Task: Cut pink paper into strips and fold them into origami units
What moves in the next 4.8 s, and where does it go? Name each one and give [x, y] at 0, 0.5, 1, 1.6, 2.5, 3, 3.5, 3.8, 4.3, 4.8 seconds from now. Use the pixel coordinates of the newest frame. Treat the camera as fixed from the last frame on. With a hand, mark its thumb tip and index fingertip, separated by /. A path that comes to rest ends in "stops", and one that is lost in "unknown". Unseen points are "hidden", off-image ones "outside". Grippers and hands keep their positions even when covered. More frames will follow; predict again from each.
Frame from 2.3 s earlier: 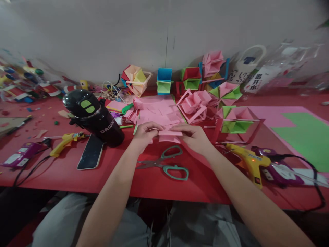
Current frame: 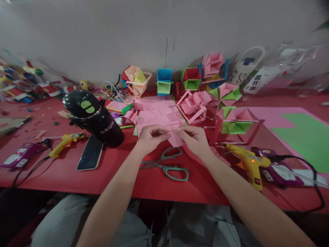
folded pink paper sheet: [175, 137] [174, 138] [166, 133] [167, 130] [167, 133] [169, 128] [168, 135] [167, 136] [169, 136] [171, 139]
left hand: [172, 136]/[169, 133] [171, 135]/[168, 134] [161, 125]/[157, 130] [164, 125]/[161, 134] [162, 124]/[159, 134] [168, 127]/[165, 128] [164, 136]/[165, 125] [164, 134]/[164, 123] [166, 136]/[166, 130] [167, 141]/[167, 125]
right hand: [175, 130]/[173, 134] [173, 134]/[174, 138] [174, 129]/[184, 139] [174, 132]/[170, 130] [172, 132]/[168, 133] [169, 135]/[164, 134] [177, 131]/[171, 122] [171, 134]/[169, 125] [178, 126]/[182, 133] [178, 127]/[180, 123]

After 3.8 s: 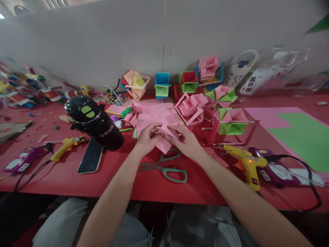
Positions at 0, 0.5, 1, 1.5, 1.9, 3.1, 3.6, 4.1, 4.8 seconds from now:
left hand: [162, 136]/[163, 126] [164, 138]/[164, 132] [165, 143]/[165, 127] [166, 141]/[169, 133] [164, 137]/[160, 134] [164, 138]/[165, 129] [164, 134]/[164, 135] [163, 134]/[165, 134] [165, 129]/[164, 131]
right hand: [168, 136]/[167, 128] [176, 128]/[180, 135] [175, 129]/[177, 125] [178, 128]/[179, 127] [177, 128]/[177, 129] [174, 131]/[175, 128] [171, 134]/[171, 133] [170, 134]/[173, 140] [167, 139]/[168, 141]

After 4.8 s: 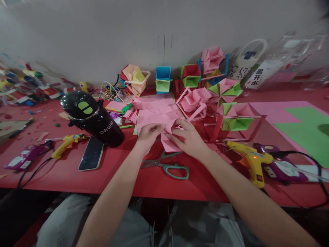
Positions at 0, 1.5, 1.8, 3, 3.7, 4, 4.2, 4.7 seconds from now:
folded pink paper sheet: [170, 138] [170, 133] [170, 133] [166, 135] stops
right hand: [168, 135]/[169, 138] [175, 126]/[178, 121] [175, 128]/[179, 127] [171, 135]/[172, 133] [172, 141]/[171, 129] [171, 142]/[171, 129] [172, 142]/[171, 127] [173, 140]/[171, 123]

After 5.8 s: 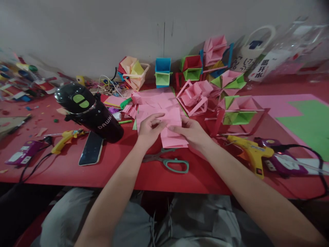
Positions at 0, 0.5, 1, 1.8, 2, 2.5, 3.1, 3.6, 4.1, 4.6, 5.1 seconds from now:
folded pink paper sheet: [173, 128] [172, 130] [165, 127] [166, 126] [164, 126] [163, 128] [161, 130] stops
left hand: [168, 121]/[165, 115] [168, 123]/[163, 118] [158, 119]/[154, 115] [167, 129]/[160, 113] [167, 128]/[160, 112] [166, 128]/[160, 114] [167, 130]/[160, 115] [166, 130]/[160, 116] [167, 130]/[161, 116] stops
right hand: [169, 129]/[169, 121] [167, 129]/[171, 120] [170, 128]/[172, 122] [171, 127]/[176, 123] [170, 129]/[173, 123] [170, 133]/[172, 125] [169, 137]/[168, 127] [170, 137]/[168, 127] [170, 137]/[167, 126] [169, 136]/[168, 127] [167, 127]/[173, 131]

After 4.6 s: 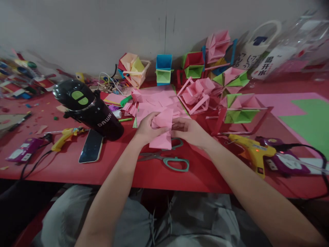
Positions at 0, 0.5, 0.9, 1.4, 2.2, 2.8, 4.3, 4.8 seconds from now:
left hand: [168, 129]/[162, 114] [170, 129]/[163, 115] [168, 128]/[161, 115] [160, 115]/[156, 114] [159, 115]/[155, 114] [163, 120]/[160, 113] stops
right hand: [169, 134]/[169, 125] [167, 125]/[173, 129] [166, 137]/[169, 128] [168, 135]/[172, 127] [167, 136]/[174, 128] stops

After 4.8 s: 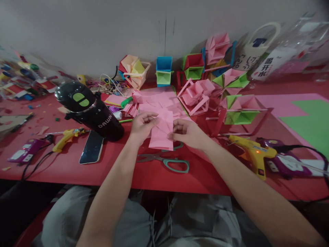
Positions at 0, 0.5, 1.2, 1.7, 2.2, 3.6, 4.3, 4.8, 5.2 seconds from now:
folded pink paper sheet: [162, 130] [164, 130] [163, 128] [164, 128] [164, 128] [162, 125] [171, 129] [168, 126] [169, 126]
left hand: [161, 120]/[157, 116] [162, 120]/[156, 113] [165, 122]/[160, 113] [163, 120]/[158, 115] [163, 120]/[159, 114] [158, 119]/[152, 114] [170, 127]/[163, 118] [163, 122]/[158, 115] [161, 122]/[159, 118]
right hand: [169, 138]/[174, 130] [169, 136]/[173, 128] [169, 136]/[172, 129] [169, 137]/[174, 130] [168, 135]/[171, 128] [171, 130]/[169, 123] [168, 129]/[172, 124] stops

